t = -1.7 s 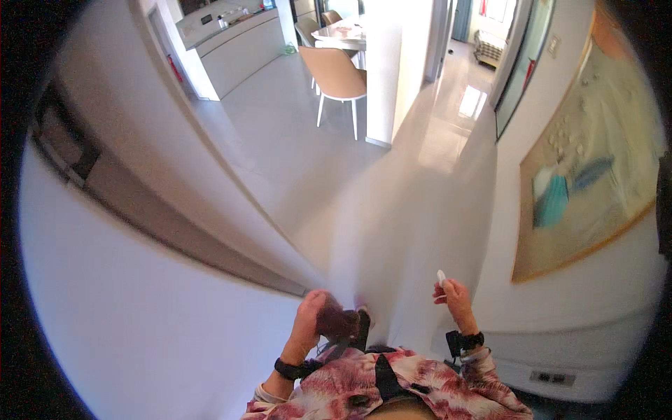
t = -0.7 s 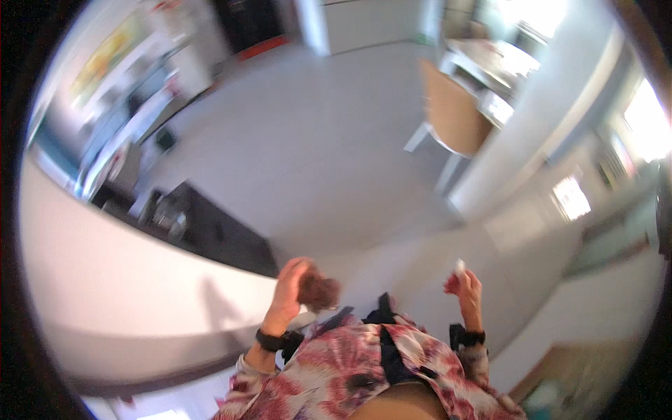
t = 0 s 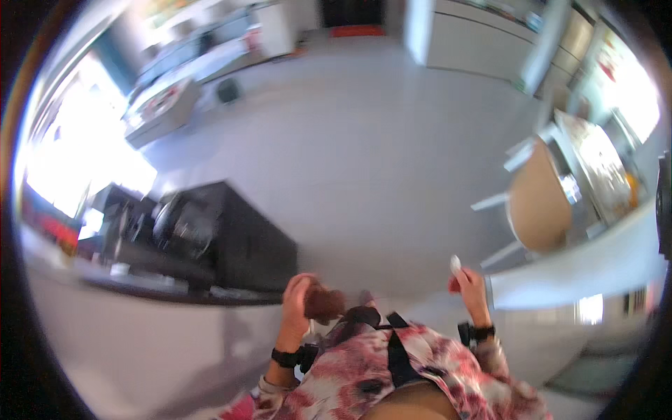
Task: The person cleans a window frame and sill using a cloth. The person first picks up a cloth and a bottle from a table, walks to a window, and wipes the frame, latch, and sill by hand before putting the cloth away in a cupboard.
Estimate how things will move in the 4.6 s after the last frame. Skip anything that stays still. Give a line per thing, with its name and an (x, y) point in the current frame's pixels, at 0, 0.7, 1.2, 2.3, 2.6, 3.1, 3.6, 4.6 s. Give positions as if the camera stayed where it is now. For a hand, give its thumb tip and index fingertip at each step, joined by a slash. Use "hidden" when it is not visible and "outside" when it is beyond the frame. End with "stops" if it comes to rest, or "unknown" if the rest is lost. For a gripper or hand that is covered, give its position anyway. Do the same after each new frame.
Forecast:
dark brown cloth: (323, 303) (325, 208) (362, 121) (430, 44) (443, 40) (469, 36) (496, 45) (547, 69)
small white scrap: (455, 264) (448, 180) (462, 124) (485, 84) (495, 77) (511, 71) (530, 76) (569, 97)
left hand: (305, 289)/(312, 285) (307, 183)/(316, 186) (351, 97)/(357, 105) (429, 36)/(431, 41) (441, 33)/(443, 38) (470, 31)/(471, 35) (498, 40)/(498, 44) (551, 67)/(550, 71)
right hand: (456, 271)/(450, 280) (451, 182)/(445, 189) (463, 125)/(459, 134) (487, 84)/(482, 87) (496, 76)/(492, 79) (512, 70)/(508, 73) (531, 76)/(527, 78) (569, 96)/(566, 97)

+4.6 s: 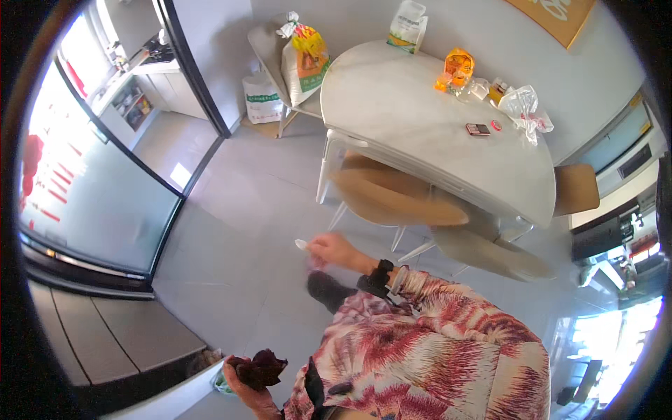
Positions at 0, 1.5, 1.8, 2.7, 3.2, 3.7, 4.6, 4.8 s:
dark brown cloth: (259, 370) (132, 163) (127, 156) (112, 156) (114, 150) (116, 145) (137, 173) (144, 201)
small white scrap: (301, 245) (179, 107) (158, 106) (129, 131) (106, 180) hidden hidden hidden
left hand: (227, 364)/(235, 356) (118, 165)/(123, 165) (113, 162)/(118, 162) (97, 165)/(102, 169) (99, 161)/(103, 168) (102, 156)/(107, 165) (133, 184)/(133, 192) (136, 211)/(138, 222)
right hand: (307, 245)/(311, 254) (181, 105)/(184, 109) (159, 103)/(162, 107) (130, 128)/(133, 130) (107, 177)/(110, 179) (131, 179)/(136, 174) (123, 187)/(134, 207) (135, 199)/(150, 219)

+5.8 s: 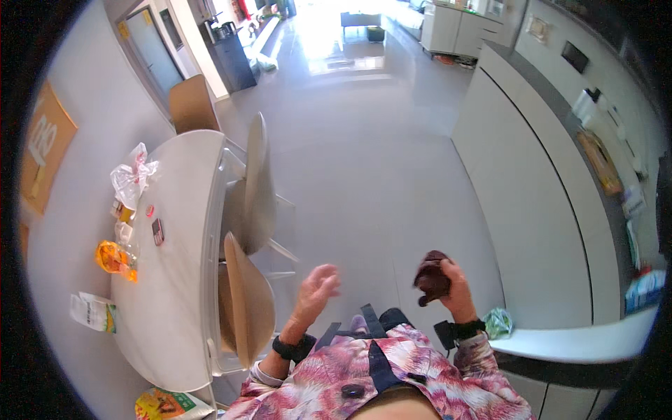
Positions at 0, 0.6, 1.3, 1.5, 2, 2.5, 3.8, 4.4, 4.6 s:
dark brown cloth: (432, 277) (435, 134) (391, 71) (388, 74) (343, 44) (333, 36) (297, 20) (259, 35) (247, 39)
left hand: (335, 277)/(337, 269) (337, 146)/(339, 148) (322, 79)/(324, 81) (321, 64)/(322, 66) (290, 52)/(293, 55) (290, 38)/(292, 40) (273, 29)/(274, 30) (266, 40)/(267, 42) (258, 44)/(258, 46)
right hand: (448, 262)/(434, 259) (440, 117)/(431, 124) (398, 62)/(393, 68) (391, 65)/(387, 69) (346, 37)/(343, 42) (339, 29)/(337, 33) (295, 18)/(294, 20) (255, 34)/(255, 37) (244, 38)/(243, 42)

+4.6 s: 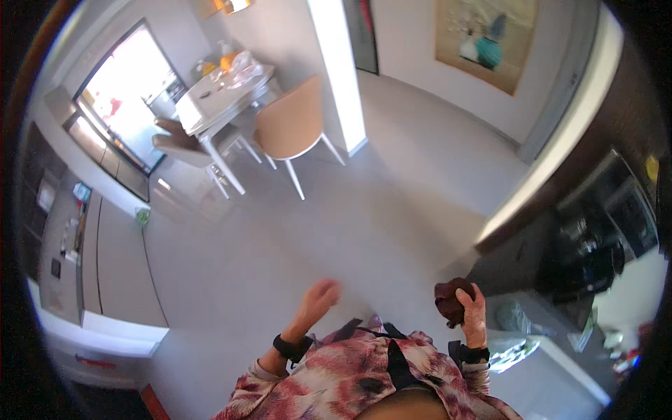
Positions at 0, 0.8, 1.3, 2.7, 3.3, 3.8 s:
dark brown cloth: (453, 300) (449, 121) (437, 77) (344, 38) (312, 32) (308, 32)
left hand: (336, 287)/(340, 288) (375, 136)/(377, 141) (382, 78)/(382, 81) (309, 46)/(311, 46) (287, 43)/(288, 45) (281, 39)/(282, 40)
right hand: (461, 289)/(460, 284) (452, 112)/(450, 116) (440, 71)/(438, 74) (343, 34)/(342, 38) (311, 28)/(310, 31) (312, 27)/(308, 30)

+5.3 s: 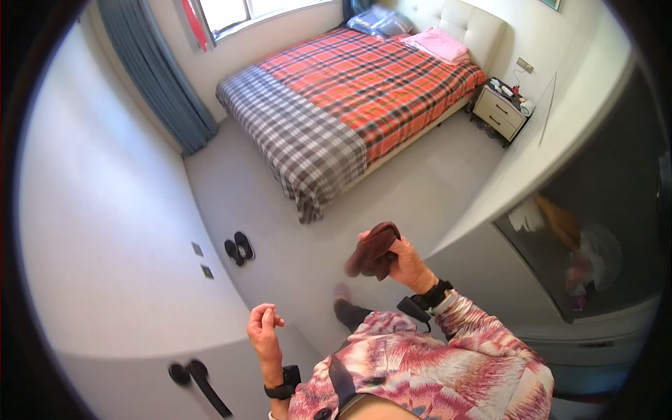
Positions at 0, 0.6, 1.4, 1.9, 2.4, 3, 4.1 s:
dark brown cloth: (375, 251) (291, 188) (246, 127) (252, 105) (242, 95) (245, 80) (251, 84)
left hand: (267, 310)/(271, 308) (203, 199)/(207, 197) (185, 141)/(188, 142) (204, 106)/(206, 106) (200, 94)/(202, 94) (203, 82)/(205, 82) (219, 74)/(219, 76)
right hand: (384, 239)/(371, 234) (294, 172)/(289, 171) (253, 113)/(244, 118) (264, 93)/(255, 97) (256, 85)/(248, 88) (257, 70)/(251, 74) (262, 75)/(258, 78)

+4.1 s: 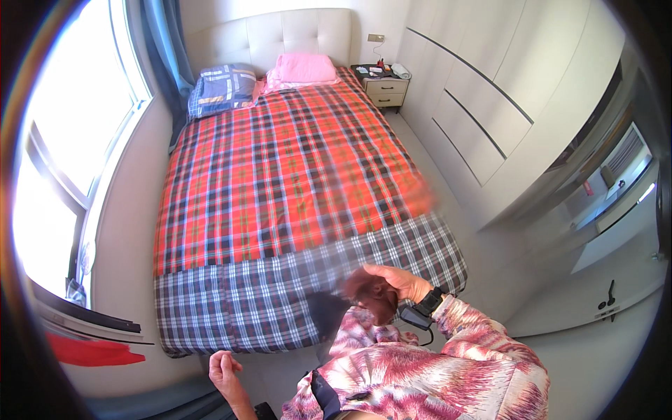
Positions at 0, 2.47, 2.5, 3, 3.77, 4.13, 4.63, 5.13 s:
dark brown cloth: (372, 295) (458, 297) (458, 298) (438, 303) (314, 234) (318, 159) (261, 177) (196, 173)
left hand: (222, 354)/(228, 357) (242, 419)/(246, 419) (240, 419)/(244, 418) (201, 410)/(200, 406) (106, 296)/(98, 286) (124, 256)/(113, 250) (104, 232)/(91, 229) (108, 240)/(96, 226)
right hand: (366, 266)/(351, 279) (455, 278)/(451, 287) (453, 280)/(449, 289) (424, 295)/(421, 298) (302, 227)/(300, 234) (306, 154)/(306, 161) (252, 173)/(255, 181) (191, 172)/(195, 180)

